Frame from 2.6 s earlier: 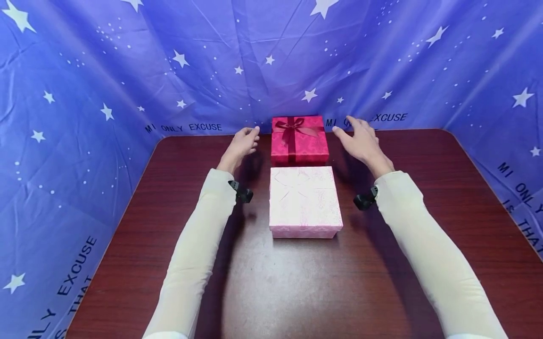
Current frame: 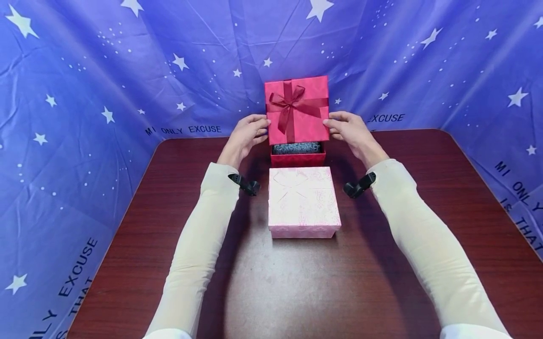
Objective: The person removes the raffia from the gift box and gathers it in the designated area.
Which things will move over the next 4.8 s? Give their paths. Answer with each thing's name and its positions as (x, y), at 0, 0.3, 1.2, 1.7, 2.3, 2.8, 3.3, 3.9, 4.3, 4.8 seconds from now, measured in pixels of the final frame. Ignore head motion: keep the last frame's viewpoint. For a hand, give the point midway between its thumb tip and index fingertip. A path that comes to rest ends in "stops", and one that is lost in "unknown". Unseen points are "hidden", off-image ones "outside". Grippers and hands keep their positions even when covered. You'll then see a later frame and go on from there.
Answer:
red gift box lid: (297, 110) (297, 109) (298, 129) (297, 127) (284, 125) (266, 126) (251, 129) (231, 132) (220, 139) (220, 148)
left hand: (272, 118) (272, 117) (272, 115) (272, 119) (258, 117) (242, 119) (227, 123) (210, 128) (200, 134) (201, 143)
right hand: (330, 117) (330, 115) (332, 116) (330, 118) (316, 115) (299, 116) (283, 120) (261, 126) (250, 133) (249, 143)

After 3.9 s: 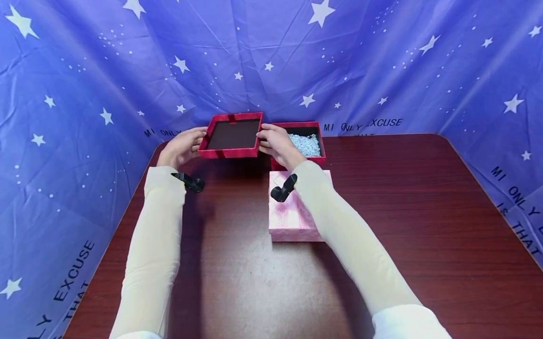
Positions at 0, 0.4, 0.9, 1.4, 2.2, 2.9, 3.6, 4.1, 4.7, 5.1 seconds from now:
red gift box lid: (232, 135) (221, 141) (221, 150) (222, 155) stops
left hand: (211, 130) (200, 136) (201, 145) (204, 152) (201, 151) (219, 128) (264, 132) (275, 142) stops
right hand: (262, 129) (250, 136) (249, 146) (250, 149) (248, 145) (253, 121) (282, 117) (297, 120) (295, 133) (293, 144)

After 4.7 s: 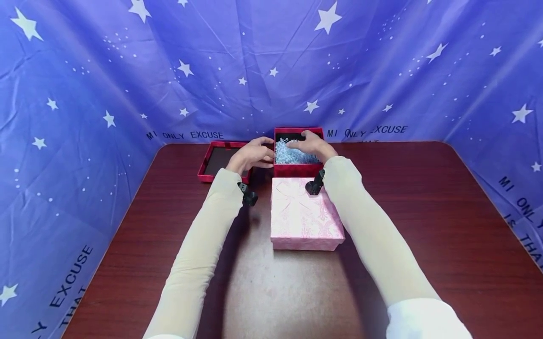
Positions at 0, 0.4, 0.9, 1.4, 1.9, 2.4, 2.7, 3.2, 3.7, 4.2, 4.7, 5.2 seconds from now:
light blue raffia bunch: (293, 153) (293, 153) (293, 153) (296, 149) (302, 143) (307, 135) (313, 132) (334, 126) (357, 124) (375, 129) (372, 143) (371, 151)
right hand: (299, 138) (296, 149) (297, 149) (301, 139) (310, 127) (316, 115) (326, 110) (350, 104) (376, 104) (395, 110) (390, 128) unknown

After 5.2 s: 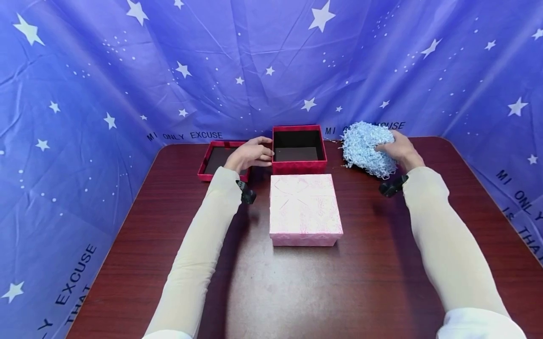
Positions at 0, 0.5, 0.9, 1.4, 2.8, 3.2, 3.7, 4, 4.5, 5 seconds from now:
pink gift box lid: (305, 206) (305, 206) (305, 206) (305, 206) (304, 206) (305, 204) (305, 203) (306, 203) (306, 199) (307, 193)
left hand: (275, 148) (276, 148) (276, 148) (273, 152) (279, 188) (280, 188) (281, 188) (280, 186) (279, 182) (279, 174)

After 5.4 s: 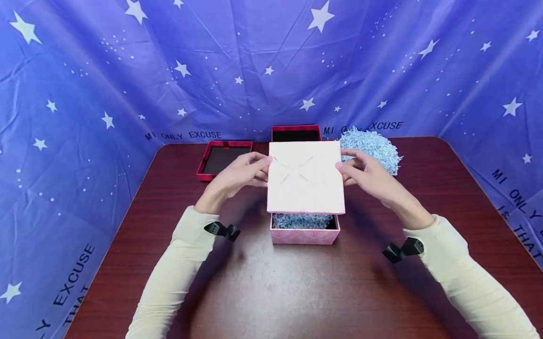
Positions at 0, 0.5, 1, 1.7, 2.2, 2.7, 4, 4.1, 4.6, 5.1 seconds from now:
pink gift box lid: (305, 177) (305, 160) (302, 149) (291, 153) (275, 155) (249, 162) (208, 189) (207, 193) (209, 205) (210, 209)
left hand: (276, 161) (273, 150) (269, 143) (260, 151) (245, 154) (220, 161) (180, 190) (181, 194) (184, 206) (187, 210)
right hand: (342, 158) (344, 153) (345, 149) (331, 153) (313, 156) (286, 165) (235, 199) (234, 203) (236, 214) (237, 216)

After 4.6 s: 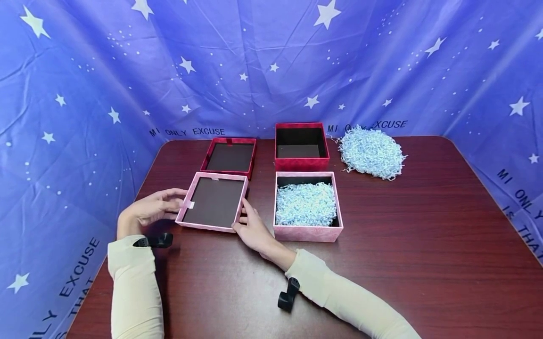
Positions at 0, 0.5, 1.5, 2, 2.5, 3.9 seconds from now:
left hand: (188, 202) (191, 206) (188, 203) (188, 181) (214, 170) (282, 184)
right hand: (240, 211) (241, 213) (242, 212) (232, 208) (240, 196) (305, 185)

